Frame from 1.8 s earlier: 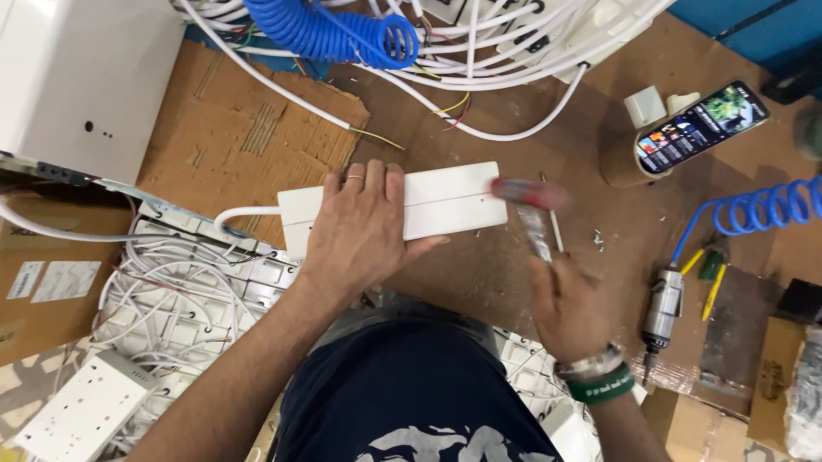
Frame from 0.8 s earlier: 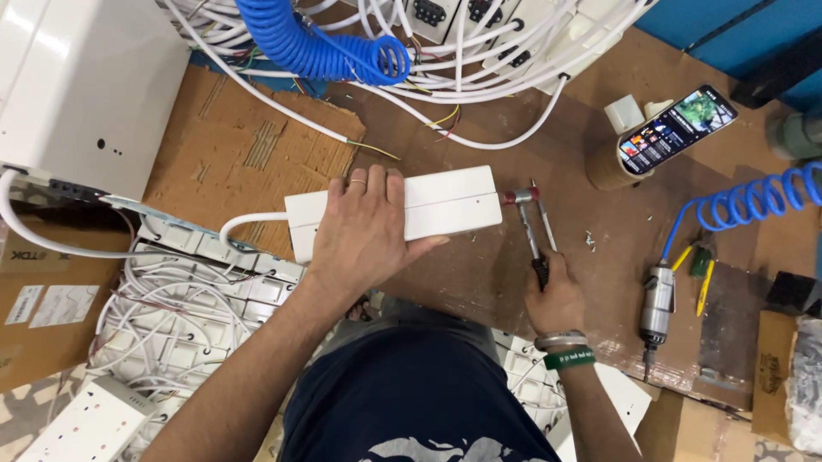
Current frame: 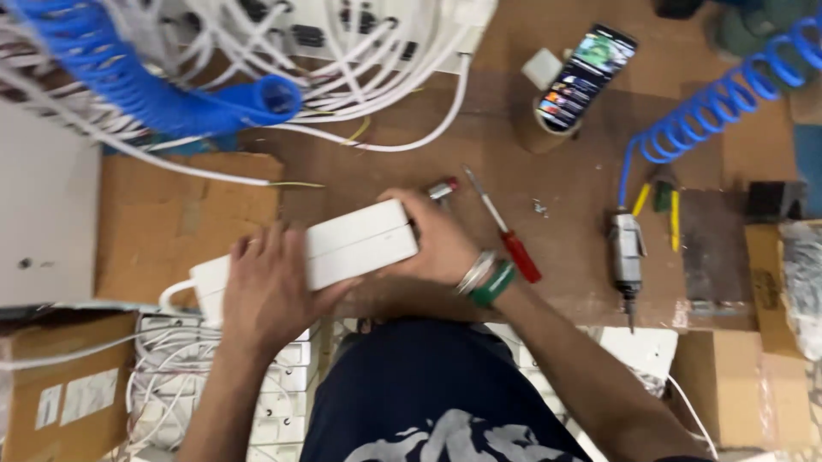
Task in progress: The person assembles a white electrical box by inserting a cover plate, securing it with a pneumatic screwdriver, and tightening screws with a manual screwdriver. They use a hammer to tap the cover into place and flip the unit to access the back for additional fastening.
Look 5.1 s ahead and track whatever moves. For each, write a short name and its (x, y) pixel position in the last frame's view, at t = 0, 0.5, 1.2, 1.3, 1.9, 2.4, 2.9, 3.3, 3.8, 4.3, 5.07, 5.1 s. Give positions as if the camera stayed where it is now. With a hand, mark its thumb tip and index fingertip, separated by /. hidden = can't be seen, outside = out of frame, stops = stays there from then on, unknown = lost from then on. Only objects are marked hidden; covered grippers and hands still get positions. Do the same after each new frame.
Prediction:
white electrical box with cable: (306, 259) (293, 271) (295, 257) (297, 257) (296, 254) (298, 255) (284, 250) (279, 258) (288, 265) (292, 249) (283, 254) (281, 253)
green-handled screwdriver: (661, 196) (661, 196) (661, 196) (661, 196) (661, 196) (661, 196) (661, 196) (661, 196) (675, 205) (576, 206) (356, 238) (355, 240)
left hand: (358, 288)/(300, 245) (364, 290)/(303, 229) (362, 278)/(303, 219) (364, 275)/(305, 219) (371, 268)/(306, 211) (373, 272)/(309, 213) (347, 262)/(289, 219) (343, 273)/(286, 221) (362, 270)/(296, 237) (366, 258)/(301, 222) (359, 269)/(293, 214) (359, 269)/(293, 214)
right hand: (377, 282)/(381, 198) (371, 283)/(365, 210) (377, 273)/(369, 195) (387, 243)/(371, 187) (405, 194)/(366, 196) (407, 193)/(368, 194) (377, 201)/(365, 188) (606, 181)/(618, 164) (663, 214)/(685, 234) (648, 158)/(651, 175) (416, 193)/(402, 246) (412, 197)/(400, 250)

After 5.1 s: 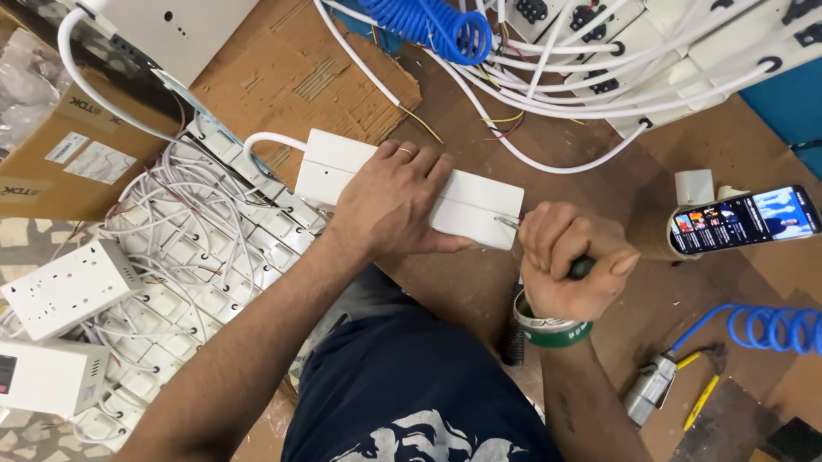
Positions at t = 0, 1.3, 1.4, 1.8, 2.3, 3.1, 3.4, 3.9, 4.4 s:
green-handled screwdriver: (555, 250) (550, 197) (551, 189) (539, 176) (531, 167) (524, 239) (537, 186) (535, 156) (649, 257)
left hand: (464, 252)/(443, 163) (462, 256)/(440, 166) (462, 253)/(441, 161) (463, 255)/(437, 170) (491, 261)/(479, 173) (489, 258)/(477, 170) stops
right hand: (644, 255)/(556, 278) (637, 153)/(571, 202) (637, 134)/(571, 191) (610, 103)/(563, 169) (595, 81)/(550, 152) (580, 242)/(532, 270) (614, 119)/(566, 186) (596, 64)/(562, 136) (728, 203)/(689, 227)

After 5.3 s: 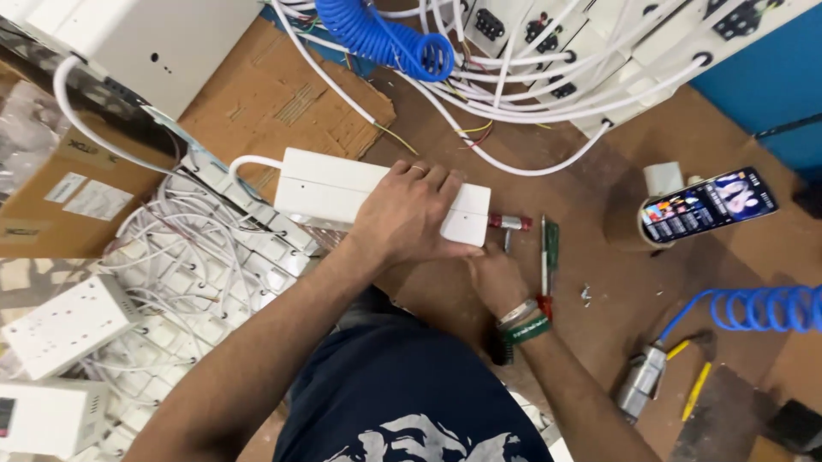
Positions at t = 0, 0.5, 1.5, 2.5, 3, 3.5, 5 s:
right hand: (466, 262)/(472, 261) (470, 259)/(476, 240) (460, 219)/(460, 217) (456, 219)/(456, 217) (457, 218)/(459, 217) stops

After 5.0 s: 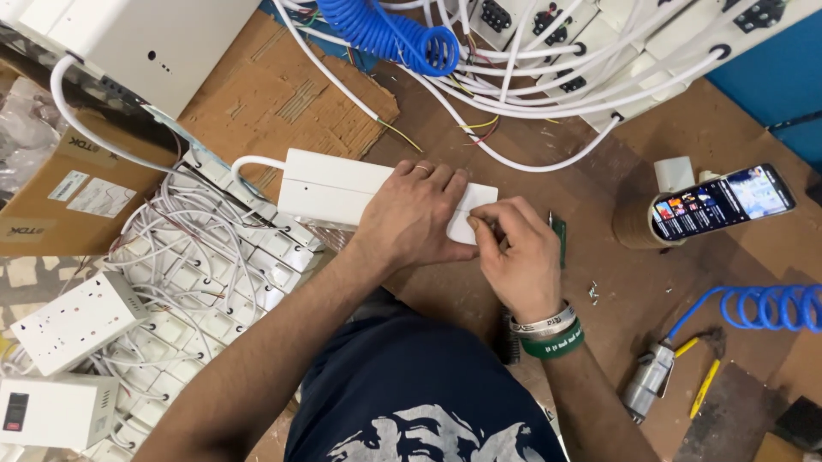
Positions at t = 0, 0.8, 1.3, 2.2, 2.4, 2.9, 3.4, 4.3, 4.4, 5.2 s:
silver pneumatic screwdriver with blue hose: (649, 381) (649, 381) (649, 381) (789, 309) (696, 212) (591, 176) (587, 174) (558, 179) (557, 176) (552, 169)
left hand: (475, 258)/(458, 173) (482, 252)/(462, 172) (471, 250)/(452, 175) (494, 250)/(465, 173) (488, 251)/(460, 174) (477, 251)/(455, 172) stops
right hand: (471, 217)/(473, 217) (530, 286)/(556, 272) (583, 305)/(614, 306) (810, 295)/(794, 265) (641, 202)/(637, 162) (527, 170)/(527, 142) (528, 166)/(526, 143) (474, 182)/(486, 167) (477, 180)/(486, 165) (473, 173)/(495, 174)

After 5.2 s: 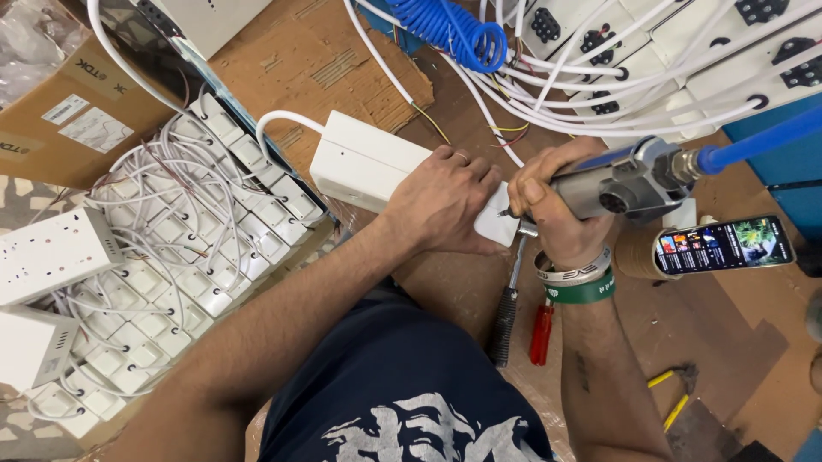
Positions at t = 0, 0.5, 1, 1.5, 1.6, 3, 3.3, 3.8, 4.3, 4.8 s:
white electrical box with cable: (416, 178) (417, 178) (416, 178) (415, 178) (414, 178) (417, 177) (415, 178) (425, 181) (440, 189) (448, 179)
silver pneumatic screwdriver with blue hose: (601, 189) (595, 184) (603, 185) (603, 184) (601, 185) (598, 190) (596, 189) (708, 263) outside outside
left hand: (494, 251)/(488, 174) (496, 252)/(490, 172) (497, 253)/(491, 171) (496, 253)/(490, 172) (496, 252)/(490, 172) (499, 251)/(491, 173) (496, 250)/(491, 173) (506, 250)/(488, 186) (560, 260)/(553, 200) (603, 305)/(621, 305)
right hand: (526, 177)/(545, 182) (520, 180)/(532, 169) (526, 181)/(545, 183) (527, 180)/(547, 181) (524, 180)/(546, 182) (522, 180)/(541, 173) (519, 182)/(544, 185) (615, 227)/(663, 194) (704, 428)/(727, 436) outside

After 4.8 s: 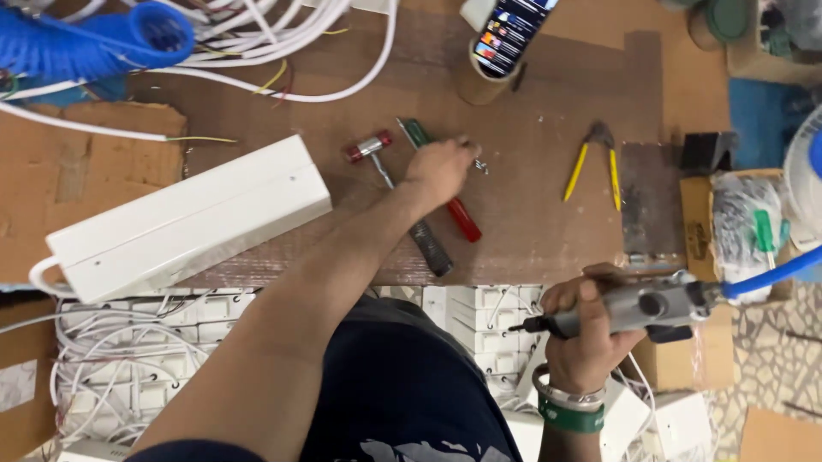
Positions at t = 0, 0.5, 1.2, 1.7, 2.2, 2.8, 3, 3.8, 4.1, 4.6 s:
white electrical box with cable: (190, 218) (190, 218) (190, 218) (190, 218) (190, 218) (196, 224) (203, 222) (252, 194) (246, 198) (243, 191)
silver pneumatic screwdriver with blue hose: (623, 308) (639, 335) (236, 325) outside outside outside outside outside outside outside
small metal screw: hidden hidden (243, 314) (31, 399) (129, 373) (55, 298) (58, 295) outside stops
left hand: (456, 165)/(471, 151) (459, 166)/(467, 154) (232, 334)/(233, 312) (33, 421)/(29, 392) (129, 390)/(111, 343) (92, 282)/outside (99, 286)/outside (192, 280)/(83, 244) (187, 275)/(77, 245) (190, 276)/(89, 242)
right hand: (584, 291)/(600, 270) (610, 320)/(636, 298) (226, 320)/(197, 251) outside outside outside outside outside outside outside

